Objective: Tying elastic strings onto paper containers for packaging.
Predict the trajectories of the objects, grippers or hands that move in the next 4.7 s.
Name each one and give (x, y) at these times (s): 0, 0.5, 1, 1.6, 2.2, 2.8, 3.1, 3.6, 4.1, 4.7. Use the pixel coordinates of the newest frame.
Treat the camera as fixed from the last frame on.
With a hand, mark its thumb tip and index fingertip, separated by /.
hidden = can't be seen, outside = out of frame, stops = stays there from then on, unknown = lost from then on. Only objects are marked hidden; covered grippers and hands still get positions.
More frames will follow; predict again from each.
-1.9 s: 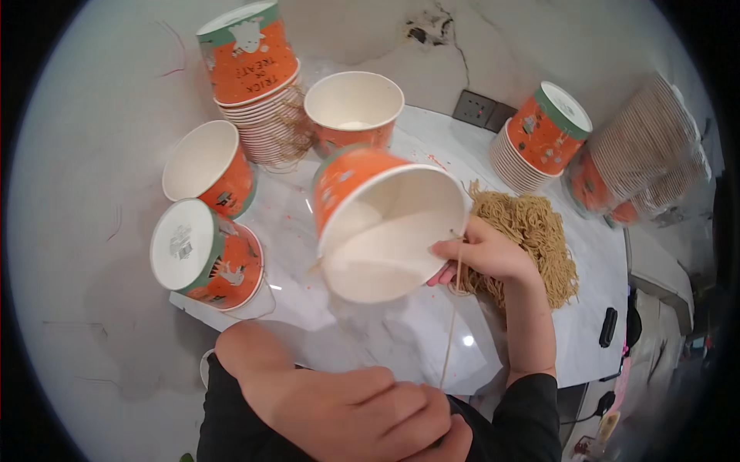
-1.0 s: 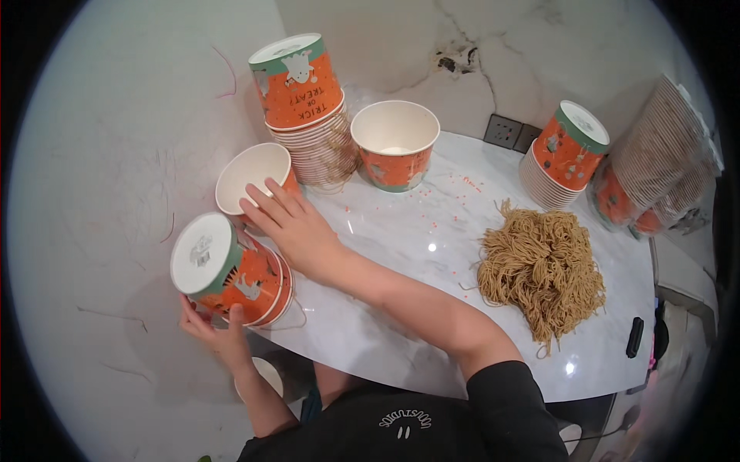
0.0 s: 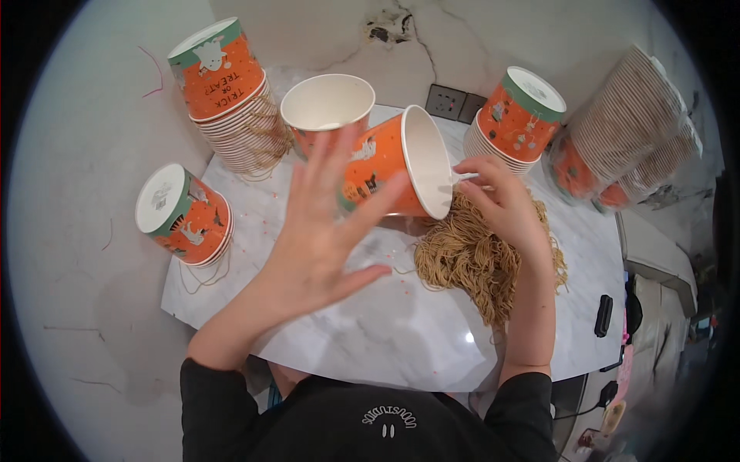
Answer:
orange Halloween paper bucket: (397, 165) (416, 133) (412, 123) (338, 201) (362, 227) (360, 229) (365, 271) (369, 277) (369, 267) (365, 270)
tan elastic string: hidden hidden hidden hidden (379, 209) (395, 213) (399, 214) (390, 222) (411, 221) (399, 222)
left hand: (379, 254)/(385, 157) (427, 177)/(456, 120) (415, 160)/(422, 154) (353, 230)/(355, 195) (361, 217)/(369, 188) (367, 213)/(356, 219) (369, 195)/(367, 203) (377, 229)/(389, 221) (379, 242)/(400, 208) (383, 228)/(401, 222)
right hand: (464, 182)/(461, 172) (430, 213)/(447, 201) (410, 279)/(410, 268) (673, 292)/(688, 259) (397, 227)/(383, 200) (402, 217)/(403, 190) (411, 216)/(404, 198) (405, 230)/(398, 214) (427, 232)/(424, 223) (407, 237)/(407, 224)

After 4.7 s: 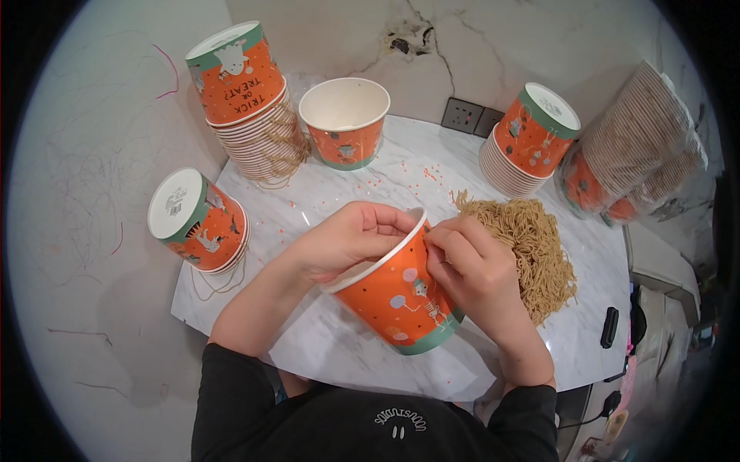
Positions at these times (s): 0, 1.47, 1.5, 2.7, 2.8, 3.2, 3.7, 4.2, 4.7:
orange Halloween paper bucket: (395, 284) (406, 298) (409, 299) (415, 326) (410, 332) (410, 345) (409, 320) (425, 327) (428, 341)
tan elastic string: (425, 236) (404, 252) (404, 251) (419, 260) (414, 253) (397, 268) (415, 237) (408, 247) (383, 214)
left hand: (410, 241)/(426, 235) (399, 235)/(402, 229) (397, 235)/(401, 227) (398, 277)/(413, 266) (394, 262)/(402, 254) (387, 265)/(394, 268) (398, 213)/(405, 215) (406, 222)/(416, 218) (406, 232)/(421, 215)
right hand: (433, 251)/(435, 239) (426, 272)/(414, 259) (428, 272)/(414, 259) (430, 267)/(403, 237) (430, 284)/(416, 233) (400, 285)/(392, 253) (418, 265)/(442, 243) (414, 266)/(426, 254) (409, 266)/(415, 252)

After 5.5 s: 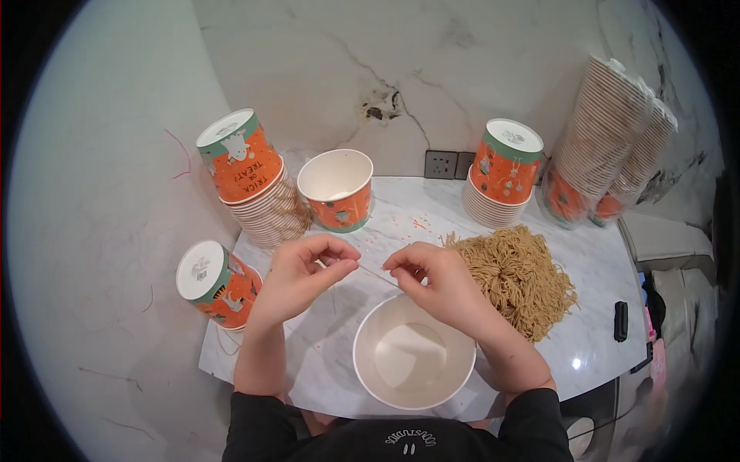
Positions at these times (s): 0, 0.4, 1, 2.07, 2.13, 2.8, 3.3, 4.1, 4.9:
orange Halloween paper bucket: (414, 350) (406, 351) (406, 353) (404, 351) (403, 350) (407, 352) (405, 352) (401, 348) (398, 349)
tan elastic string: (376, 274) (389, 275) (397, 283) (396, 282) (395, 282) (391, 283) (389, 287) (395, 268) (394, 268)
left hand: (351, 267)/(353, 260) (372, 272)/(373, 232) (390, 282)/(386, 247) (386, 267)/(389, 258) (385, 266)/(389, 259) (387, 271)/(392, 268) (385, 284)/(383, 278) (386, 265)/(386, 258) (385, 263)/(383, 256)
right hand: (399, 273)/(394, 267) (393, 275)/(392, 270) (397, 279)/(391, 268) (399, 278)/(400, 269) (400, 276)/(400, 269) (399, 284)/(399, 276) (398, 287)/(397, 282) (400, 263)/(401, 256) (399, 260)/(395, 260)

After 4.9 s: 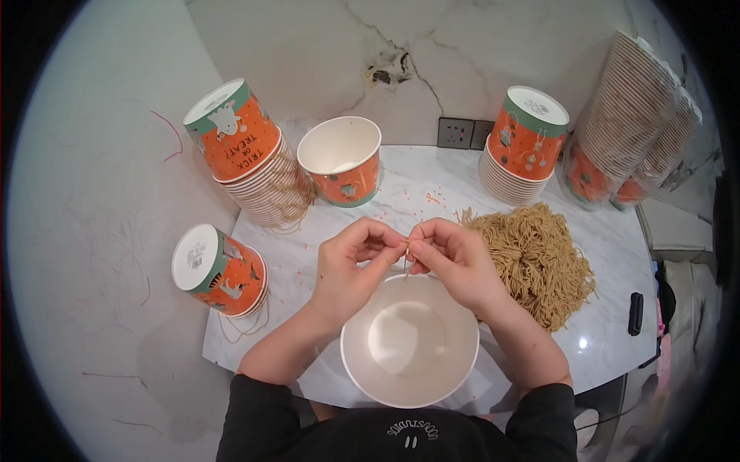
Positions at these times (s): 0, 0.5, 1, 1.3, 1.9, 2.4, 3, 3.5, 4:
orange Halloween paper bucket: (409, 340) (404, 335) (400, 333) (401, 337) (409, 348) (408, 344) (394, 323) stops
tan elastic string: (407, 253) (403, 254) (397, 259) (394, 255) (399, 235) (411, 267) (428, 242) (425, 264) (433, 244)
left hand: (397, 247)/(394, 239) (394, 254)/(397, 250) (382, 253)/(380, 252) (382, 245)/(384, 234) (386, 221)/(379, 207) (410, 275)/(413, 246) (378, 257)/(371, 226) (397, 256)/(403, 216) (415, 258)/(420, 247)
right hand: (412, 244)/(408, 244) (407, 254)/(404, 249) (416, 261)/(412, 239) (403, 272)/(399, 251) (396, 268)/(397, 258) (411, 243)/(379, 263) (549, 176)/(524, 180) (479, 247)/(470, 263) (451, 247)/(443, 266)

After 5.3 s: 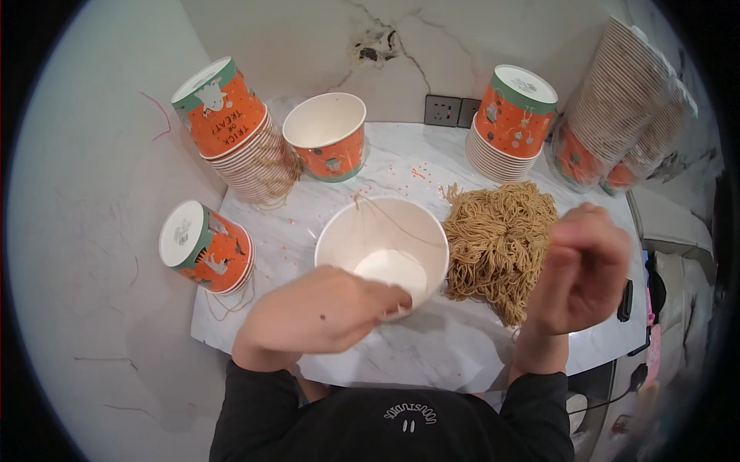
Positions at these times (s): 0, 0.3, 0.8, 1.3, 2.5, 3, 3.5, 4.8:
orange Halloween paper bucket: (382, 259) (400, 265) (381, 247) (379, 243) (391, 219) (389, 232) (381, 232) (395, 277)
tan elastic string: (410, 234) (403, 228) (397, 226) (397, 229) (413, 202) (409, 206) (401, 203) (399, 229)
left hand: (373, 327)/(400, 305) (365, 235)/(385, 213) (358, 210)/(377, 189) (359, 217)/(374, 189) (392, 238)/(398, 186) (382, 237)/(397, 188) (384, 203)/(400, 196) (388, 241)/(384, 239)
right hand: (546, 231)/(554, 225) (416, 230)/(416, 220) (407, 229)/(405, 218) (408, 230)/(407, 220) (422, 207)/(422, 193) (419, 210)/(418, 194) (412, 214)/(409, 196) (410, 246)/(404, 224)

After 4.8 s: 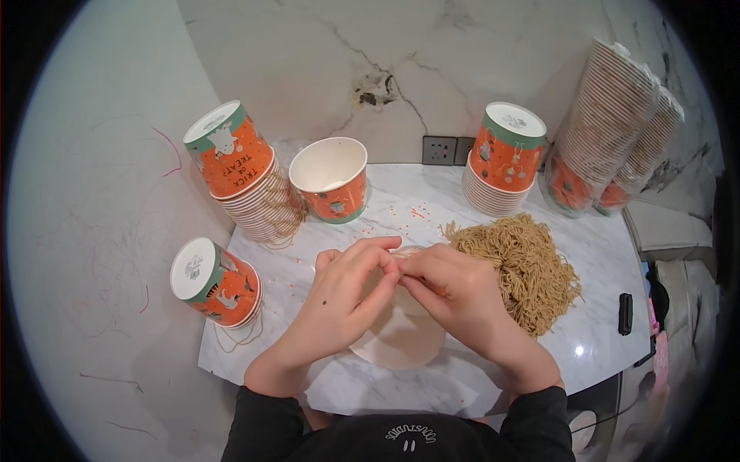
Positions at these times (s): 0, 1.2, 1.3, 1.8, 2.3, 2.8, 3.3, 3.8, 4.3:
tan elastic string: (399, 268) (369, 287) (373, 293) (382, 298) (378, 294) (383, 301) (371, 308) (383, 304) (377, 306)
left hand: (389, 279)/(385, 278) (383, 227)/(381, 233) (384, 234)/(380, 241) (383, 264)/(379, 256) (390, 253)/(387, 248) (397, 265)/(399, 248) (388, 265)/(388, 263) (392, 252)/(389, 255) (387, 253)/(385, 248)
right hand: (410, 283)/(404, 263) (407, 262)/(400, 249) (411, 251)/(404, 240) (403, 254)/(409, 250) (405, 255)/(402, 249) (408, 263)/(406, 247) (410, 276)/(407, 270) (395, 272)/(406, 259) (398, 266)/(402, 261)

